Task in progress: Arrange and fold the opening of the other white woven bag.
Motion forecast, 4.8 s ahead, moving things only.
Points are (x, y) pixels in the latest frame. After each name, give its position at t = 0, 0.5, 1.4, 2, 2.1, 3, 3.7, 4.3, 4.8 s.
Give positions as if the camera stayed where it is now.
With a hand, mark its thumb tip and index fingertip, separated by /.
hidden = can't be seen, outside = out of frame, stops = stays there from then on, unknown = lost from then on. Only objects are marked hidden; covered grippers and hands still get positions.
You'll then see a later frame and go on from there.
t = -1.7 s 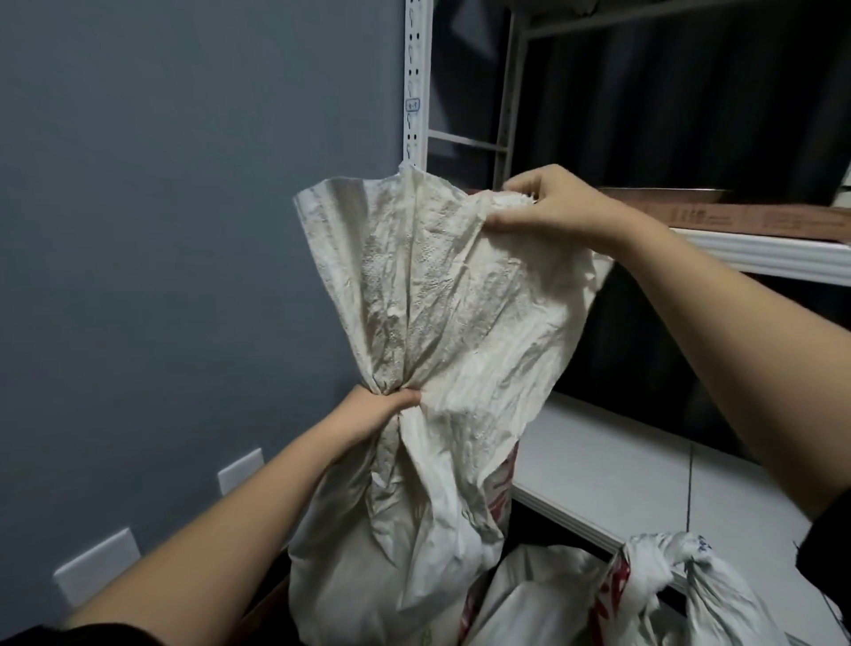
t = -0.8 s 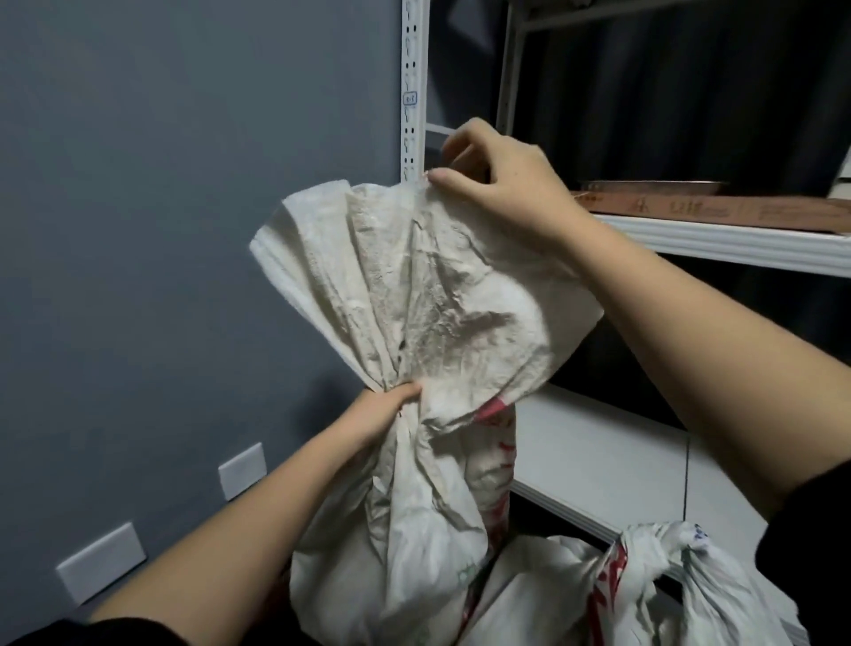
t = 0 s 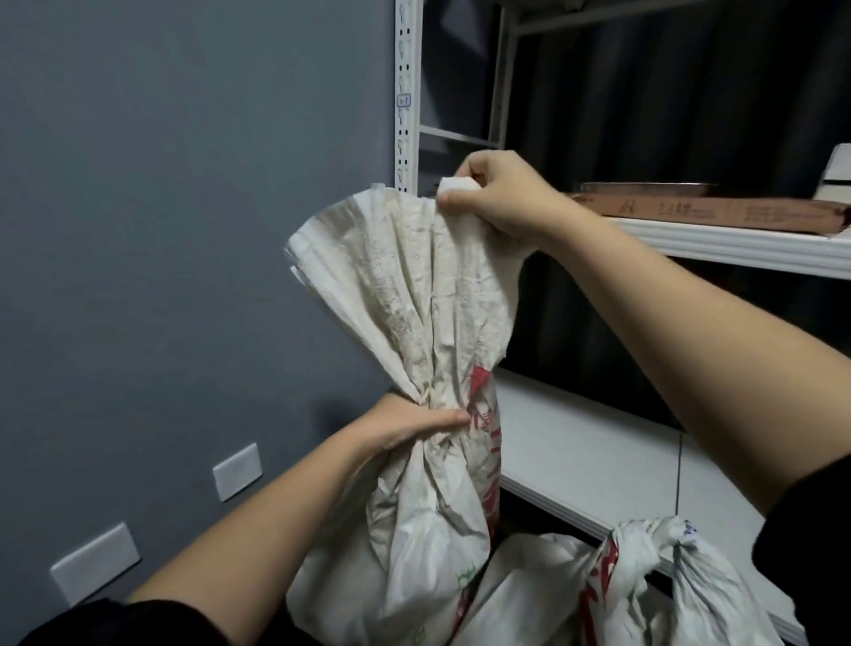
white woven bag with green and red print: (419, 433) (411, 435) (409, 446) (425, 450) (430, 450) (421, 430) (424, 477) (433, 493) (426, 498)
left hand: (474, 413)/(460, 392) (425, 371)/(417, 358) (446, 349)/(461, 363) (470, 453)/(414, 385) (467, 443)/(432, 392) (435, 412)/(440, 396) (457, 471)/(457, 456) (458, 438)/(454, 379) (443, 420)/(427, 409)
right hand: (433, 200)/(453, 198) (517, 211)/(513, 214) (396, 408)/(419, 361) (420, 372)/(420, 378) (418, 363)/(423, 365) (404, 351)/(406, 360) (436, 388)/(412, 393) (467, 431)/(468, 426) (435, 385)/(441, 352)

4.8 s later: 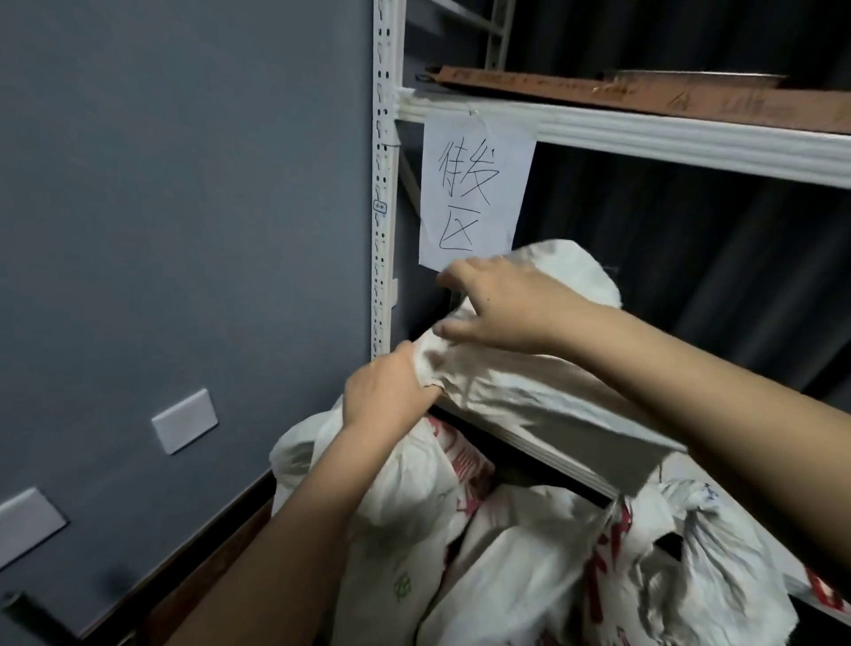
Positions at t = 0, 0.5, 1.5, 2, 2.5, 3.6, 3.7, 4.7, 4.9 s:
white woven bag with green and red print: (412, 466) (405, 461) (409, 478) (402, 483) (398, 479) (397, 477) (397, 478) (395, 491) (387, 490)
left hand: (435, 369)/(414, 355) (428, 369)/(434, 369) (439, 370)/(418, 350) (409, 352)/(398, 382) (437, 350)/(402, 392) (445, 364)/(413, 397) (450, 374)/(418, 397) (403, 388)/(406, 364) (385, 386)/(397, 370)
right hand: (429, 327)/(436, 284) (468, 390)/(420, 348) (450, 339)/(445, 285) (453, 418)/(396, 395) (467, 351)/(456, 328) (466, 377)/(443, 323) (465, 372)/(461, 334) (437, 381)/(429, 352) (399, 393)/(395, 348)

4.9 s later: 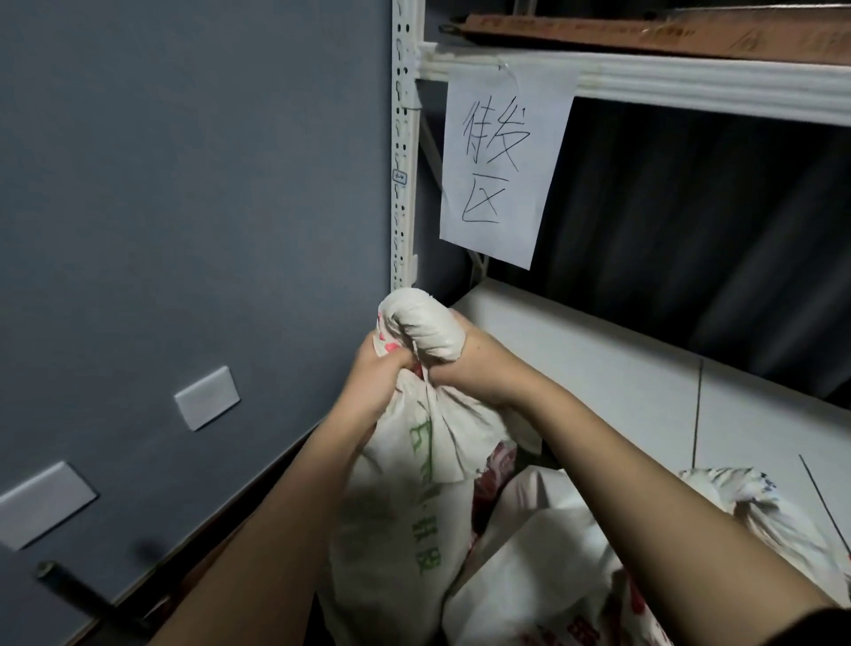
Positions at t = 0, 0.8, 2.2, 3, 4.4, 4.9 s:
white woven bag with green and red print: (412, 473) (401, 478) (402, 496) (404, 505) (396, 496) (402, 506)
left hand: (409, 364)/(422, 348) (411, 336)/(402, 329) (432, 346)/(415, 323) (437, 374)/(415, 361) (403, 446)/(363, 431) (431, 445)/(360, 384)
right hand: (425, 372)/(419, 325) (398, 387)/(419, 347) (370, 436)/(424, 343) (377, 426)/(430, 374) (359, 485)/(400, 446) (411, 452)/(431, 434)

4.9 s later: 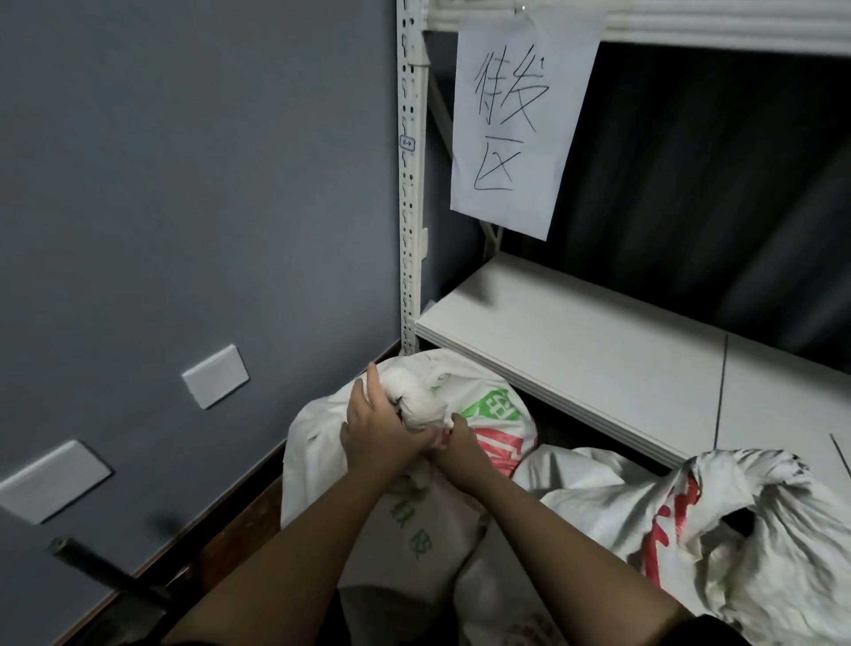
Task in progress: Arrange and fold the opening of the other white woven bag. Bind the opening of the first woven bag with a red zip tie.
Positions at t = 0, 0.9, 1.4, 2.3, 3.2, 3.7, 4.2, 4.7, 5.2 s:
white woven bag with green and red print: (412, 486) (381, 412) stops
white woven bag with red and blue print: (652, 559) (652, 559) (652, 559) (652, 559) (652, 559) (710, 624) (684, 622) (662, 614) (667, 610)
red zip tie: hidden outside outside outside outside (794, 376) (711, 408) (758, 407) (821, 404)
left hand: (442, 426)/(367, 363) (651, 435)/(651, 435) outside outside outside (748, 455)/(709, 447) (675, 491)/(669, 487) (705, 513)/(710, 487) (719, 464)/(714, 454)
right hand: (421, 432)/(442, 414) (727, 449)/(706, 447) outside outside outside (809, 541)/(850, 490) (743, 521)/(752, 479) (707, 487)/(701, 465) (711, 477)/(676, 457)

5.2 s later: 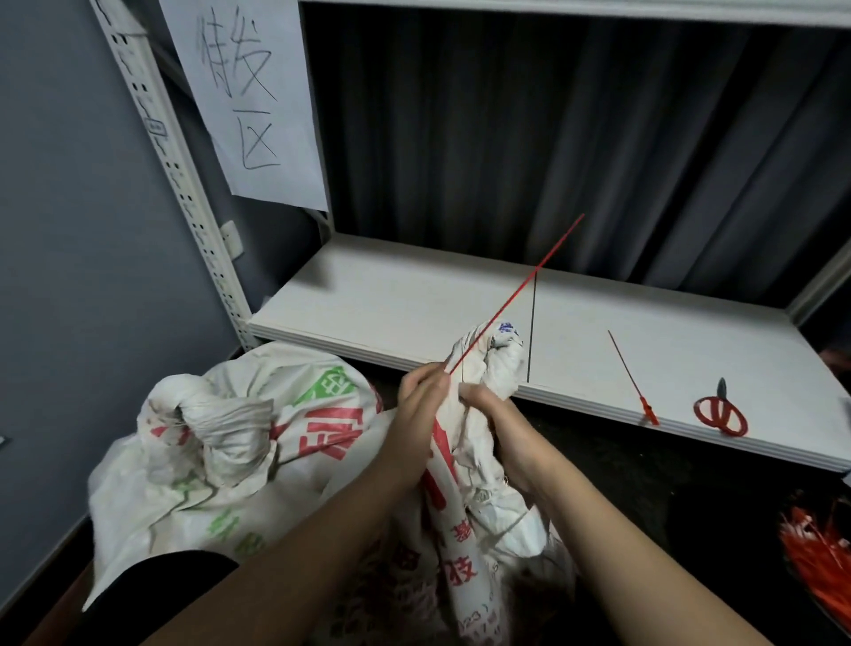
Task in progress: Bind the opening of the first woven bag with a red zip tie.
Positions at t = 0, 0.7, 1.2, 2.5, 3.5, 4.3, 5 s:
red zip tie: (505, 304) (426, 340) (424, 376) (527, 305) hidden (503, 402) (492, 409)
left hand: (453, 376)/(458, 368) (378, 382)/(402, 383) (394, 388)/(414, 379) (470, 440)/(477, 401) (473, 431)/(445, 377) (451, 413)/(439, 387) (466, 409)/(434, 372)
right hand: (451, 389)/(436, 381) (460, 410)/(458, 388) (448, 418)/(450, 383) (444, 416)/(441, 382) (486, 397)/(473, 385) (498, 398)/(485, 408) (467, 398)/(481, 403)

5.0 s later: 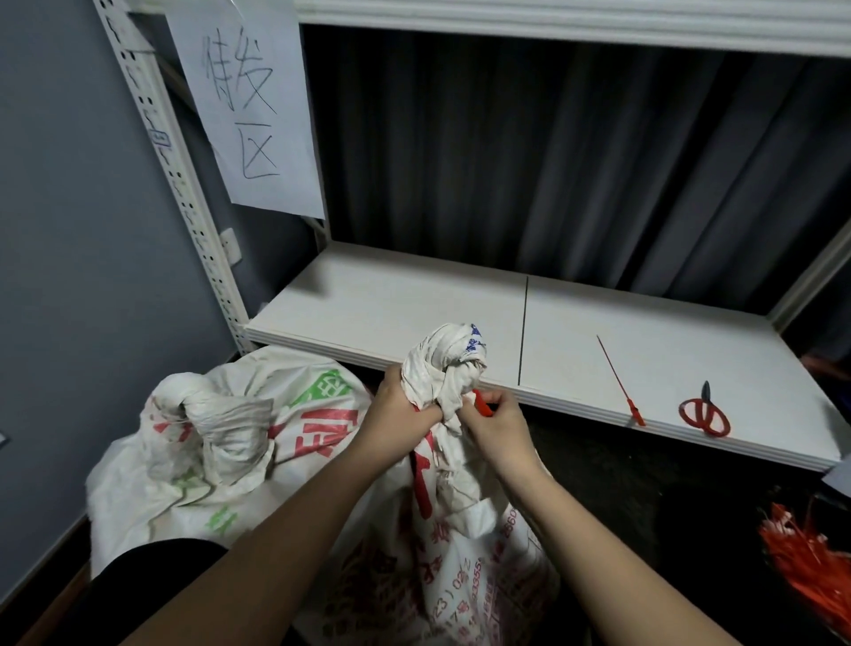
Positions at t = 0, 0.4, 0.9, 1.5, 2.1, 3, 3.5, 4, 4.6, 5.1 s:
white woven bag with red and blue print: (439, 506) (436, 509) (417, 508) (423, 507) (442, 511) (443, 526) stops
red zip tie: (480, 404) (475, 404) (467, 405) (437, 400) (438, 390) (451, 399) (452, 402) (448, 404) (441, 414) (437, 414)
left hand: (455, 404)/(425, 371) (442, 393)/(411, 372) (379, 390)/(387, 405) (408, 389)/(404, 405) (417, 375)/(432, 387) (418, 379)/(416, 390) (419, 382)/(417, 394) (418, 387)/(421, 399) (425, 395)/(422, 410) (437, 402)/(429, 416)
right hand: (456, 394)/(470, 399) (452, 396)/(463, 403) (441, 391)/(455, 404) (450, 386)/(464, 395) (454, 398)/(458, 406) (483, 433)/(472, 434) (476, 432)/(472, 432) (468, 410)/(470, 437) (452, 412)/(460, 442) (444, 411)/(460, 442)

